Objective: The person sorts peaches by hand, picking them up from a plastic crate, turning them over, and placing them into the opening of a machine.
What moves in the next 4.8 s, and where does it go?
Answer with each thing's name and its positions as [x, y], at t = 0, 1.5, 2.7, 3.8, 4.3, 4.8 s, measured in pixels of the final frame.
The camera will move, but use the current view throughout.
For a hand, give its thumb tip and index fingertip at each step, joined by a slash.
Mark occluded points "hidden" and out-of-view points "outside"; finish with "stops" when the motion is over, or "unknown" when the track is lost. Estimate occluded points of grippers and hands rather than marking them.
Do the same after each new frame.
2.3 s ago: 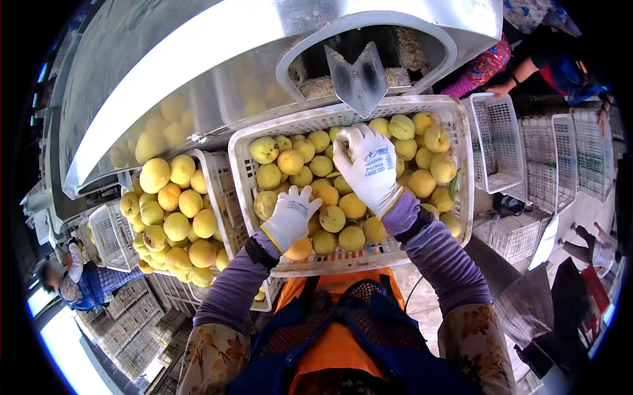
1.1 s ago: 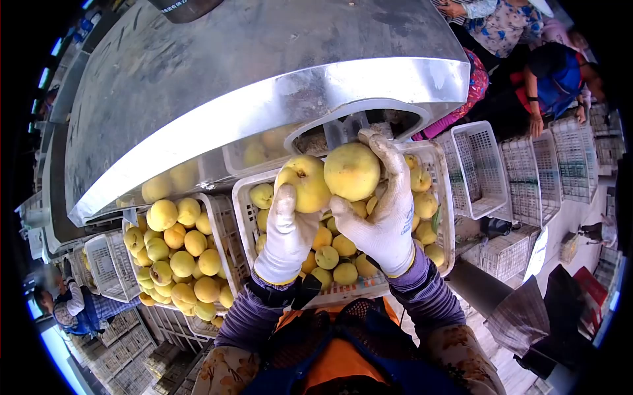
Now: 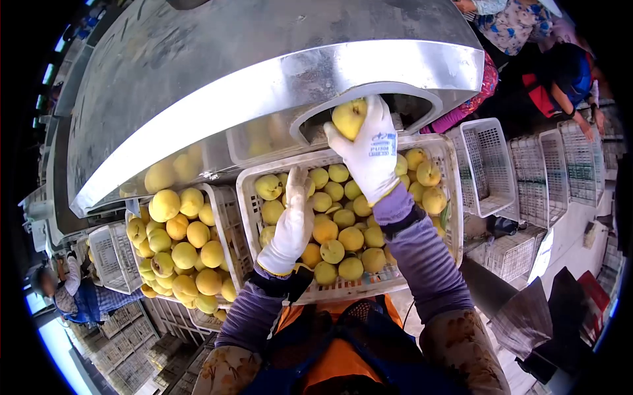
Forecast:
orange-yellow peach: [323, 229] hidden hidden [306, 190] [351, 174] hidden
left hand: [292, 188]/[298, 169] [290, 202]/[321, 175] [328, 226]/[330, 197] [269, 186]/[314, 174] [299, 186]/[322, 156] [285, 209]/[262, 188]
right hand: [330, 126]/[364, 93] [339, 130]/[370, 99] [351, 143]/[367, 134] [338, 135]/[373, 101] [329, 192]/[375, 138] [334, 135]/[357, 121]

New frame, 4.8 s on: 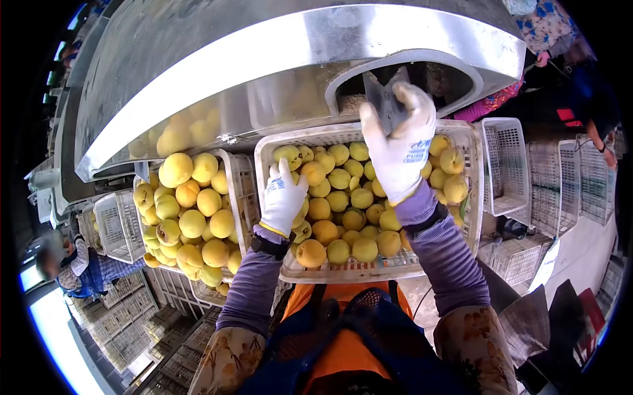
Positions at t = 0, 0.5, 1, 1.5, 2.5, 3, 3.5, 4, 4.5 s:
yellow peach: hidden hidden [347, 154] [356, 169] [391, 74] hidden hidden hidden hidden
yellow peach: hidden hidden hidden [314, 187] [342, 155] [374, 168] [383, 80] hidden hidden
yellow peach: hidden hidden hidden [318, 221] [332, 214] [348, 226] [348, 195] [380, 165] hidden
left hand: [303, 181]/[282, 158] [301, 193]/[292, 171] [300, 192]/[299, 170] [305, 188]/[316, 186] [305, 143]/[360, 157] [347, 178]/[355, 148] [331, 143]/[359, 147] [336, 133]/[357, 116] [314, 184]/[290, 160]
right hand: [374, 101]/[398, 90] [327, 179]/[337, 158] [338, 171]/[352, 143] [350, 182]/[363, 155] [367, 77]/[400, 69] [354, 185]/[390, 124] [369, 80]/[394, 62] [356, 183]/[403, 125] [370, 64]/[385, 75]

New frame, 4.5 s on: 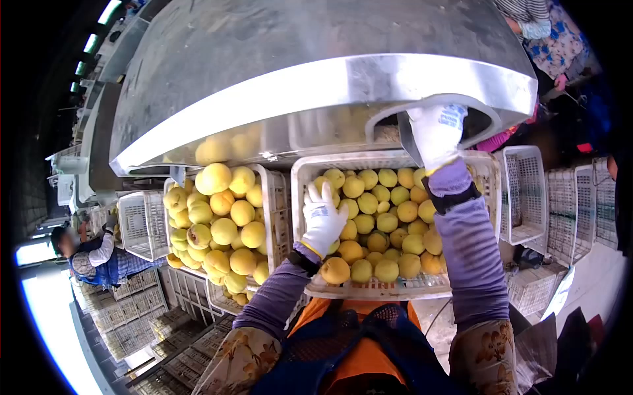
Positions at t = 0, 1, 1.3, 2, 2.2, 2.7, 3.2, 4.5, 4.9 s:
yellow peach: hidden [389, 186] [409, 192] hidden hidden hidden hidden hidden hidden
yellow peach: hidden hidden [374, 183] [395, 178] [420, 143] hidden hidden hidden hidden
yellow peach: hidden hidden [367, 227] [369, 212] [370, 207] [384, 204] [418, 145] hidden hidden
left hand: [344, 206]/[324, 181] [358, 193]/[359, 181] [379, 199]/[363, 169] [390, 201]/[379, 156] [381, 188]/[359, 149] [340, 173]/[351, 147] [354, 180]/[365, 153] [362, 179]/[368, 159] [358, 161]/[378, 152]
right hand: [404, 99]/[416, 110] [378, 197]/[399, 171] [392, 208]/[421, 172] [375, 197]/[410, 147] [402, 154]/[437, 122] [367, 232]/[395, 174] [400, 152]/[436, 120] [411, 145]/[437, 117] [402, 134]/[448, 99]

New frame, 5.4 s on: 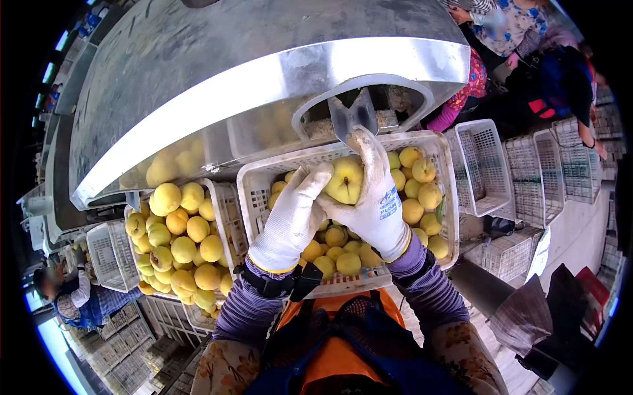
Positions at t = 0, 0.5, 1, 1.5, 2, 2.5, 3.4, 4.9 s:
yellow peach: [344, 181] [349, 89] hidden hidden hidden hidden hidden hidden
yellow peach: hidden hidden hidden [384, 183] [346, 99] hidden hidden hidden
yellow peach: hidden hidden hidden [345, 201] [320, 184] [349, 186] hidden hidden
yellow-green peach: hidden hidden hidden [345, 241] [312, 216] [319, 214] [312, 186] hidden
left hand: [321, 167]/[335, 162] [325, 210]/[317, 190] [368, 269]/[377, 241] [351, 216]/[330, 179] [323, 209]/[298, 165] [338, 219]/[326, 162] [279, 162]/[295, 142] [320, 217]/[322, 213]
right hand: [324, 192]/[364, 130] [331, 94]/[361, 69] [385, 233]/[385, 212] [367, 203]/[396, 156] [331, 105]/[361, 76] [332, 217]/[355, 144] [319, 153]/[351, 106] [351, 218]/[355, 185]

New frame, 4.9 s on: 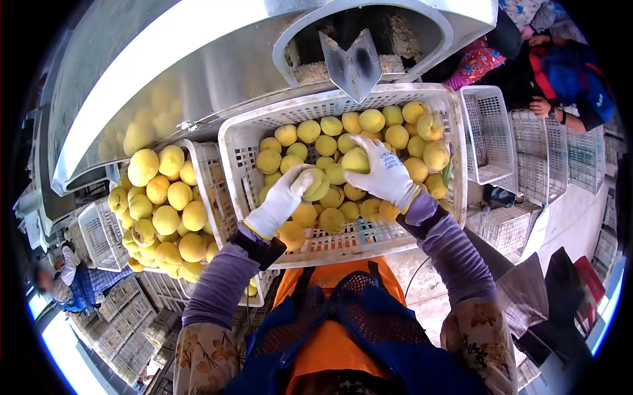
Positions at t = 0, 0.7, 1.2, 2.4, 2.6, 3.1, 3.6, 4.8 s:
yellow-green peach: [356, 162] [354, 23] hidden hidden hidden hidden hidden hidden
yellow-green peach: [313, 184] [308, 110] [345, 23] hidden hidden hidden hidden hidden
yellow-green peach: hidden hidden hidden [350, 55] [347, 33] hidden hidden hidden
orange-yellow peach: [290, 235] [290, 235] [290, 235] [303, 131] [301, 119] [350, 46] hidden hidden
left hand: [313, 176]/[315, 171] [270, 104]/[301, 92] [298, 174]/[281, 146] [279, 143]/[290, 112] [287, 141]/[288, 99] [287, 146]/[275, 112] [298, 179]/[295, 155] [275, 125]/[300, 103]
right hand: [348, 177]/[353, 139] [316, 39]/[374, 5] [319, 24]/[359, 7] [331, 64]/[366, 31] [319, 41]/[366, 9] [330, 70]/[369, 29] [321, 142]/[320, 123] [331, 68]/[372, 38]

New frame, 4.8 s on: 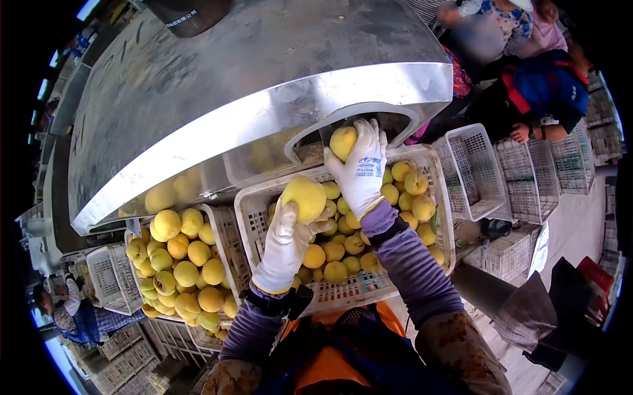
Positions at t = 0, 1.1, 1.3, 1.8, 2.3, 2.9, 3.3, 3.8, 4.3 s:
yellow peach: [304, 199] [342, 109] hidden hidden hidden hidden hidden hidden hidden
yellow peach: hidden hidden hidden [324, 210] [343, 137] hidden hidden hidden hidden
yellow-green peach: hidden [303, 235] [303, 235] [305, 222] [301, 212] [333, 190] [341, 124] hidden hidden
orange-yellow peach: [313, 256] [313, 256] [313, 256] [302, 232] [288, 231] [310, 252] [298, 218] [341, 229] [346, 142]
left hand: [290, 205]/[305, 183] [307, 239]/[291, 218] [323, 250]/[301, 227] [317, 227]/[297, 214] [302, 222]/[296, 195] [286, 205]/[302, 170] [269, 186]/[291, 176] [314, 212]/[322, 186] [282, 208]/[285, 193]
right hand: [327, 149]/[357, 121] [313, 120]/[342, 117] [323, 201]/[320, 191] [326, 222]/[325, 193] [331, 148]/[357, 117] [313, 212]/[343, 152] [319, 128]/[352, 103] [319, 232]/[350, 174] [325, 145]/[359, 113]

